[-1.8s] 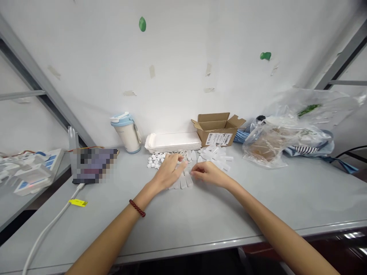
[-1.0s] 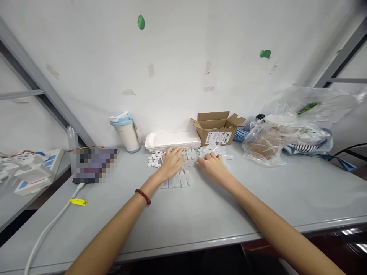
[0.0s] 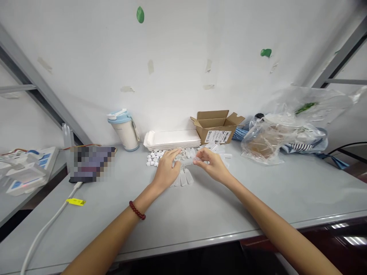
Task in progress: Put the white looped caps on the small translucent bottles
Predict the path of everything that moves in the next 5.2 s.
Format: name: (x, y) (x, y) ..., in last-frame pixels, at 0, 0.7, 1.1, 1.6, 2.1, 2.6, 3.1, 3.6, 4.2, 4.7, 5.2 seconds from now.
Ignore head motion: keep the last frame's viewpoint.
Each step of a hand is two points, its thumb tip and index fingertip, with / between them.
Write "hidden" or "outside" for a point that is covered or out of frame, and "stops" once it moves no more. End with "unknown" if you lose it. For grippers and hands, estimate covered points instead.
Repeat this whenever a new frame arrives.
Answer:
small translucent bottle: (190, 160) (190, 160) (190, 161) (195, 162) (197, 161) (195, 166) (194, 173) stops
white looped cap: (181, 159) (185, 159) (188, 157) (192, 154) (193, 152) (192, 159) hidden hidden hidden hidden (191, 167)
left hand: (176, 161)/(183, 151) (181, 166)/(191, 160) (185, 166)/(191, 161) (193, 168)/(194, 158) (197, 171)/(196, 155) (196, 172)/(196, 160) (197, 179)/(197, 169) (196, 181)/(195, 169) (196, 182)/(194, 170) (197, 183)/(194, 171) (171, 161)/(181, 161)
right hand: (193, 162)/(197, 159) (193, 163)/(191, 156) (192, 163)/(191, 158) (195, 158)/(190, 160) (195, 156)/(191, 158) (194, 156)/(189, 165) (197, 164)/(199, 173) (198, 165)/(197, 172) (197, 166)/(195, 172) (197, 166)/(195, 172) (194, 160)/(191, 155)

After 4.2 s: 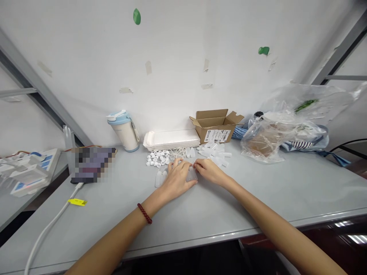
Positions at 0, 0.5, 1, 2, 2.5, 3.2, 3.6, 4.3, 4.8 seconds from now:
small translucent bottle: hidden hidden hidden (203, 152) (195, 151) (191, 152) (190, 153) (192, 156) (194, 162)
white looped cap: hidden hidden hidden (170, 152) (174, 151) (180, 151) (184, 149) (190, 149) hidden
left hand: (196, 181)/(194, 169) (197, 182)/(194, 170) (171, 161)/(180, 161) (167, 154)/(175, 138) (167, 157)/(183, 144) (180, 152)/(183, 138) (183, 155)/(187, 141) (193, 164)/(193, 149) (198, 167)/(198, 155)
right hand: (197, 165)/(195, 171) (197, 165)/(195, 171) (194, 159)/(191, 154) (202, 151)/(198, 149) (199, 152)/(197, 150) (193, 156)/(197, 157) (192, 157)/(196, 159) (193, 156)/(190, 151) (194, 158)/(192, 159)

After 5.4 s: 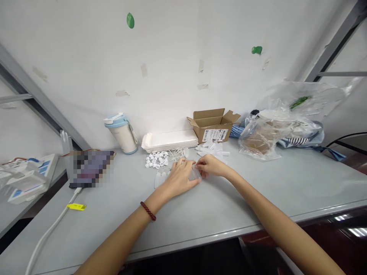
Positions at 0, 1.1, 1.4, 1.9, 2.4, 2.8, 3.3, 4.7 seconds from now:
small translucent bottle: hidden (203, 154) (203, 154) (201, 158) (192, 158) (190, 158) stops
white looped cap: hidden hidden (170, 152) (178, 155) (182, 158) (184, 158) (185, 157) (186, 151)
left hand: (200, 180)/(198, 167) (179, 161)/(182, 164) (168, 156)/(175, 150) (179, 157)/(179, 155) (182, 158)/(181, 156) (184, 161)/(183, 159) (187, 161)/(185, 161) (190, 162)/(189, 163)
right hand: (196, 168)/(201, 174) (206, 153)/(203, 155) (207, 155)/(205, 156) (204, 162)/(204, 162) (193, 162)/(194, 159) (191, 162)/(192, 158) (190, 162)/(191, 159) (190, 160)/(189, 156)

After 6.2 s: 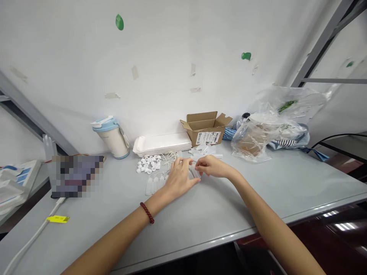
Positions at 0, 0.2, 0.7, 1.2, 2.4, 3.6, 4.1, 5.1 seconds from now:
small translucent bottle: hidden hidden hidden (195, 156) (184, 159) (185, 158) (188, 156) (200, 171)
white looped cap: hidden hidden hidden hidden (180, 155) (184, 153) (187, 150) (197, 164)
left hand: (198, 179)/(195, 164) (198, 181)/(194, 163) (196, 180)/(192, 162) (164, 163)/(174, 162) (174, 166)/(184, 155) (180, 170)/(189, 159) (183, 171)/(191, 161) (202, 178)/(200, 165)
right hand: (197, 168)/(198, 174) (197, 170)/(199, 175) (198, 174)/(199, 177) (195, 156)/(190, 155) (185, 164)/(182, 160) (189, 161)/(182, 152) (189, 158)/(187, 152) (198, 169)/(201, 173)

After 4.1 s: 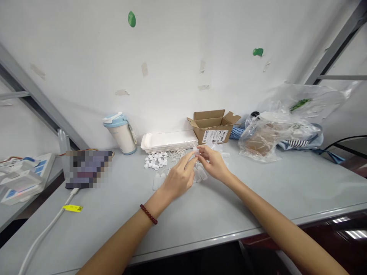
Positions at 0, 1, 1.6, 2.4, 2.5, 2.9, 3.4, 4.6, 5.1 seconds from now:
small translucent bottle: (196, 154) (208, 169) (208, 173) stops
small translucent bottle: hidden hidden hidden (203, 157) (204, 157) (202, 156) (205, 151) (190, 158) (190, 159)
white looped cap: (194, 147) (204, 162) (204, 164) stops
white looped cap: hidden hidden hidden hidden hidden hidden (177, 149) (184, 155) (186, 156)
left hand: (191, 168)/(199, 158) (210, 175)/(208, 163) (211, 177)/(209, 169) (169, 158)/(175, 160) (169, 160)/(175, 164) (170, 160)/(177, 158) (178, 151)/(178, 145) (184, 154)/(184, 152) (187, 155)/(190, 157)
right hand: (197, 156)/(195, 149) (205, 166)/(209, 170) (209, 170)/(208, 174) (212, 157)/(207, 159) (211, 156)/(207, 157) (209, 159)/(206, 157) (209, 152)/(207, 148) (196, 160)/(192, 157) (194, 159)/(192, 159)

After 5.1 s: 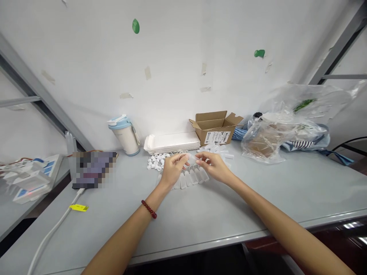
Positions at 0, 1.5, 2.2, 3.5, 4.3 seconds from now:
small translucent bottle: (192, 160) (212, 171) (215, 172) stops
white looped cap: (188, 157) (207, 163) (210, 165) stops
left hand: (188, 155)/(191, 158) (213, 177)/(207, 163) (212, 180)/(210, 166) (177, 161)/(185, 161) (179, 155)/(184, 152)
right hand: (196, 160)/(194, 160) (210, 166)/(211, 166) (212, 167)/(218, 172) (216, 183)/(221, 171) (214, 159)/(221, 158)

